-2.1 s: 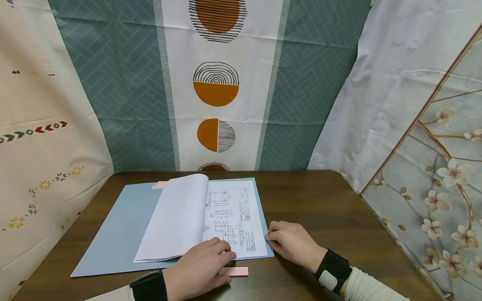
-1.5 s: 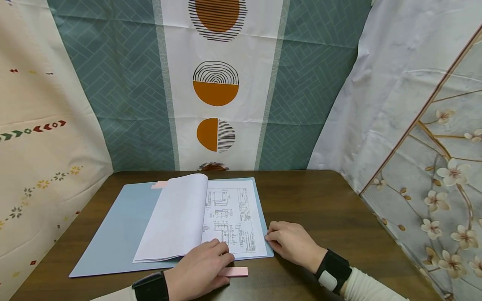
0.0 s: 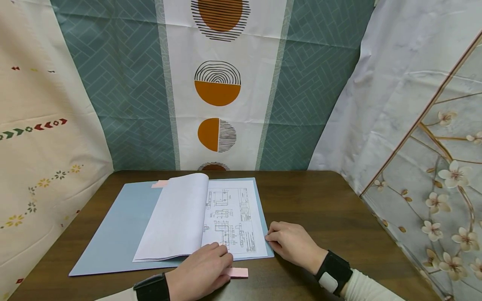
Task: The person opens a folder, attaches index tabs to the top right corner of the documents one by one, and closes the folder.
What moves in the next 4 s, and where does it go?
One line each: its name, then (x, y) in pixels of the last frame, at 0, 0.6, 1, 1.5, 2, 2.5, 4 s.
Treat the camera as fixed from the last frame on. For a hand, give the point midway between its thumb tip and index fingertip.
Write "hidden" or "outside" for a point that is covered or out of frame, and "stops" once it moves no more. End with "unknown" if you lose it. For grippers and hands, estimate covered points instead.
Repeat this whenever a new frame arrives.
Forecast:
pink index tab pad: (235, 273) (234, 269) (235, 269) (237, 256) (233, 243) (232, 236) (231, 240)
left hand: (228, 277) (228, 274) (227, 271) (227, 260) (225, 247) (226, 241) (229, 245)
right hand: (265, 244) (265, 244) (265, 244) (265, 243) (255, 237) (239, 239) (237, 243)

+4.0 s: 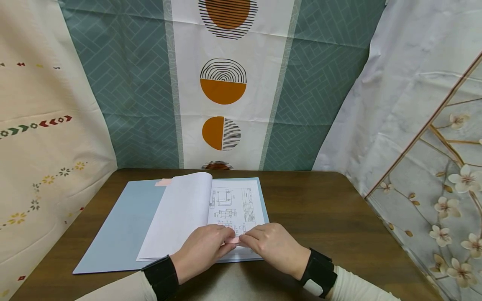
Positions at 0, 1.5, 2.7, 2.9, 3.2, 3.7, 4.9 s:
right hand: (241, 244) (242, 244) (241, 245) (243, 243) (244, 239) (244, 235) (250, 231)

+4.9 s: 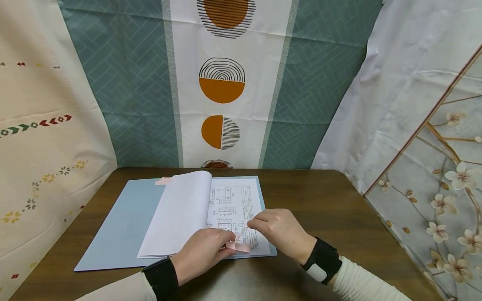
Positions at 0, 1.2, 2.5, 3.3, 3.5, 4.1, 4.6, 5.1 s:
pink index tab pad: (238, 247) (236, 272) stops
single pink index tab: (243, 229) (251, 231) (253, 224) (257, 204) (258, 193) (255, 181) stops
left hand: (232, 249) (228, 278) (225, 236) stops
right hand: (249, 228) (258, 230) (260, 227) (261, 206) (261, 196) (258, 181) (259, 180) (261, 183)

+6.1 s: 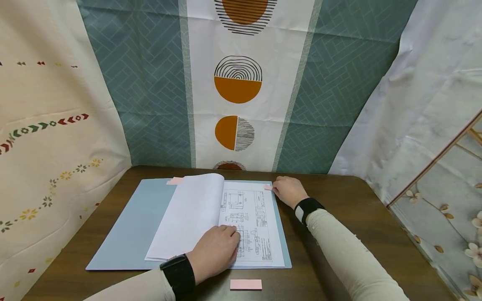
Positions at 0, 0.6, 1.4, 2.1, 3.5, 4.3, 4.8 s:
left hand: (236, 245) (236, 245) (248, 227) (267, 204) (265, 197) (263, 196) (257, 200)

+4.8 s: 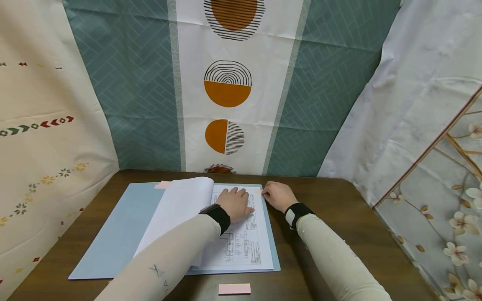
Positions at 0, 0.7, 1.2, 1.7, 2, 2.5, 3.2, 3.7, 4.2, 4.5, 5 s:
light blue folder with documents: (188, 227) (188, 227) (188, 227) (188, 227) (188, 227) (188, 227) (193, 224) (189, 220) (207, 216) (226, 216) (235, 217)
single pink index tab: (259, 191) (270, 198) stops
left hand: (247, 203) (220, 209) (205, 218) (165, 218) (139, 218) (118, 222) (109, 217) (109, 199) (153, 200) (190, 204) (218, 223)
right hand: (261, 195) (265, 211) (266, 236) (270, 258) (269, 264) (271, 269) stops

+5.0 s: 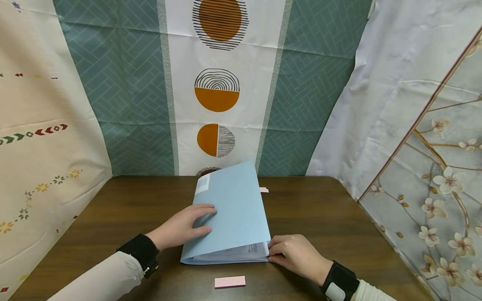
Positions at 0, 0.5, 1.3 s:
left hand: (211, 220) (216, 236) (218, 239)
right hand: (266, 261) (269, 254) (262, 249)

